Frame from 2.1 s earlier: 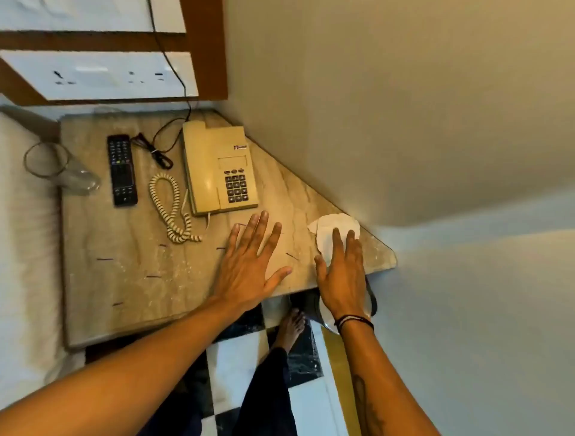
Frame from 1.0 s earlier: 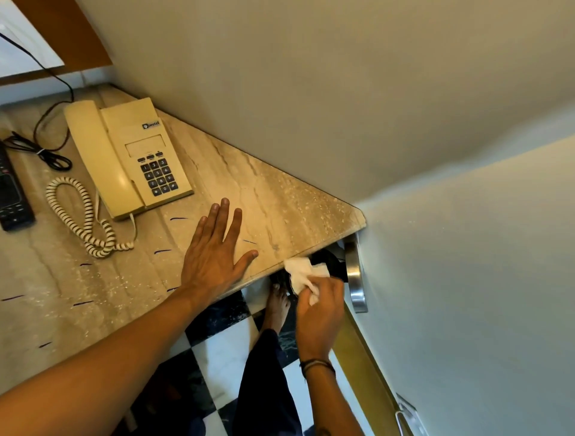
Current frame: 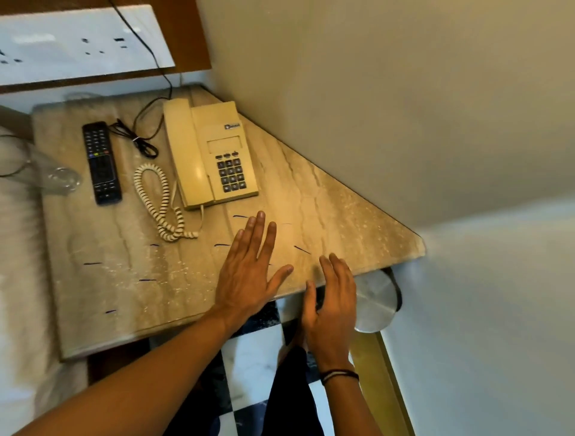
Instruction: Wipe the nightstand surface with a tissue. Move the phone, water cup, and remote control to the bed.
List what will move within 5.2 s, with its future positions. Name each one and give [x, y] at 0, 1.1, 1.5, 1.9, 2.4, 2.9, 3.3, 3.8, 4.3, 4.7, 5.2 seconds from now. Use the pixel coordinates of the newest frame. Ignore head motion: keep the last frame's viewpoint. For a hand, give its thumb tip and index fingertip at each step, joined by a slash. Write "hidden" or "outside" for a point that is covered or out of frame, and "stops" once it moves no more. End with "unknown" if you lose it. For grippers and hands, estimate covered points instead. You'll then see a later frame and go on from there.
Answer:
beige corded telephone: [211, 153] [213, 148] [50, 70] hidden outside outside outside stops
clear drinking glass: [34, 167] [34, 167] [34, 167] [34, 167] [34, 167] [34, 167] [34, 167] [38, 155] outside outside outside
left hand: [289, 263]/[268, 221] [200, 167]/[171, 152] outside unknown
right hand: [312, 283]/[324, 259] [229, 147]/[243, 125] [90, 104]/[121, 37] unknown

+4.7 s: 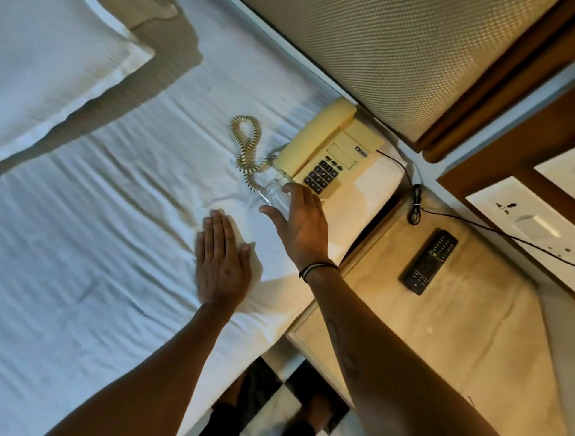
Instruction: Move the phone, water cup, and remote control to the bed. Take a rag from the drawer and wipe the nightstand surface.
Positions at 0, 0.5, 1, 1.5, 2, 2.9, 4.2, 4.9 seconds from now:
clear drinking glass: [279, 198] [280, 218] stops
black remote control: [429, 262] [434, 261] [423, 268] [245, 254] [241, 229] stops
wooden drawer: hidden hidden hidden hidden hidden [338, 398] [314, 435] [314, 435]
red rag: hidden hidden hidden hidden hidden hidden [304, 391] [290, 396]
left hand: [243, 244]/[218, 218] [290, 277]/[276, 245] [287, 276]/[271, 245] [201, 261]/[176, 238] [240, 299]/[222, 265] [352, 326]/[358, 289] [355, 334]/[360, 293] [358, 335]/[361, 292]
right hand: [265, 204]/[287, 190] [412, 278]/[437, 263] [404, 287]/[426, 276] [255, 292]/[255, 258] [277, 306]/[285, 281] [336, 387]/[348, 402] [325, 414]/[339, 407] [301, 428]/[320, 398]

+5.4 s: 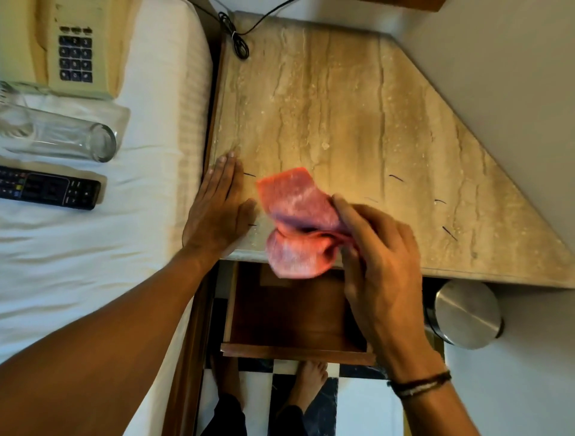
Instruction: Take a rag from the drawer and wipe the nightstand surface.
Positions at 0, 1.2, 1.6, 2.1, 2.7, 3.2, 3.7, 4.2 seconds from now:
wooden drawer: [301, 315] [307, 304] [307, 267] hidden hidden hidden hidden hidden
red rag: [301, 225] [293, 195] [293, 195] [279, 177] [253, 213] [251, 234] [249, 207] [246, 107]
left hand: [253, 197]/[233, 160] [226, 190]/[212, 153] [171, 178]/[153, 135] [169, 177]/[150, 135] [166, 169]/[151, 130] [167, 173]/[151, 132] [168, 176]/[154, 136] [167, 179]/[156, 141]
right hand: [349, 247]/[348, 195] [362, 305]/[324, 296] [344, 241]/[319, 237] [244, 144]/[289, 133] [217, 193]/[233, 159] [204, 221]/[223, 186] [203, 182]/[212, 148] [206, 94]/[215, 65]

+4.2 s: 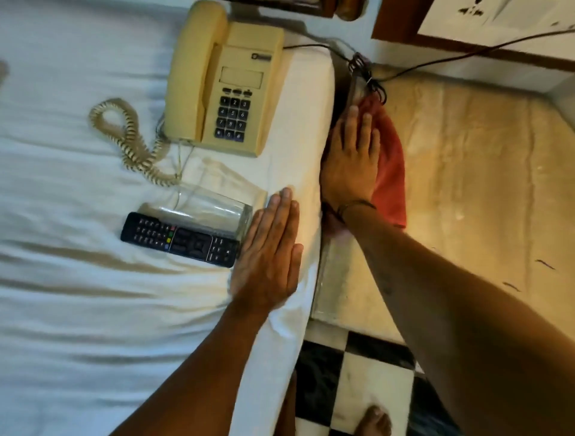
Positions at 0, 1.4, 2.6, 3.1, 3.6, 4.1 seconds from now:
red rag: [370, 164] [452, 289] [535, 253] [543, 291] outside outside
left hand: [294, 240]/[289, 199] [301, 236]/[298, 192] [389, 238]/[379, 197] [398, 248]/[383, 202] [454, 251]/[448, 205] [458, 249]/[454, 202]
right hand: [333, 149]/[347, 120] [424, 275]/[443, 239] [525, 224]/[542, 196] [543, 255]/outside outside outside

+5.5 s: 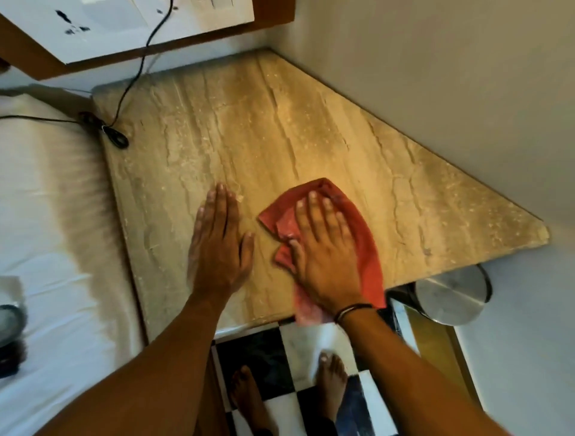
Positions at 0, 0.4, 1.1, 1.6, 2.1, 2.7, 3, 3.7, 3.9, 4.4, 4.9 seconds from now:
red rag: [325, 249] [336, 184] [405, 239] [405, 233] [343, 236] [310, 256] [331, 232] [297, 208] [312, 175] [296, 219] [290, 220]
left hand: [248, 229]/[225, 190] [248, 226]/[226, 189] [250, 227]/[226, 190] [258, 228]/[227, 191] [258, 228]/[226, 192] [237, 225]/[217, 192] [238, 227]/[212, 191] [233, 228]/[207, 192] stops
right hand: [295, 235]/[309, 199] [309, 163]/[333, 132] [378, 242]/[381, 204] [373, 233]/[372, 196] [310, 232]/[310, 193] [273, 264]/[268, 224] [302, 237]/[290, 200] [263, 216]/[247, 181] [276, 166]/[288, 129] [263, 218]/[256, 180] [256, 219]/[264, 178]

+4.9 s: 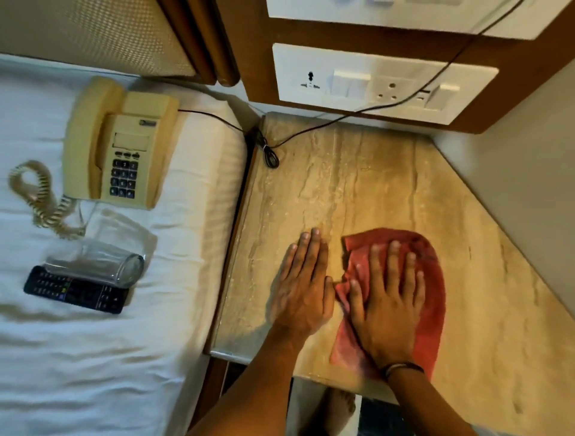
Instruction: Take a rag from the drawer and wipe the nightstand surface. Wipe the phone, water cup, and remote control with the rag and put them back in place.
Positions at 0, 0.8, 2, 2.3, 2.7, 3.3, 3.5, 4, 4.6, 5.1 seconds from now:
beige corded telephone: [120, 146] [156, 153] [262, 218] [318, 235] [334, 274] [328, 255] [328, 271] [332, 272] [337, 256] hidden
red rag: [390, 301] [230, 254] [354, 296] [370, 265] [413, 272] [397, 329] [424, 384] [302, 232] [370, 306] hidden
left hand: [327, 277]/[319, 239] [76, 117]/[36, 104] [211, 161]/[233, 168] [303, 200]/[311, 198] [326, 240]/[342, 246] [316, 218]/[343, 230] [275, 207]/[332, 238] [283, 239]/[315, 242] [275, 178]/[354, 231] unknown
right hand: [356, 283]/[380, 250] [255, 215]/[250, 201] [380, 233]/[374, 180] [331, 342]/[344, 267] [347, 314]/[378, 235] [383, 426]/[374, 331] outside/[422, 363] [290, 283]/[284, 209] [379, 329]/[396, 244] unknown

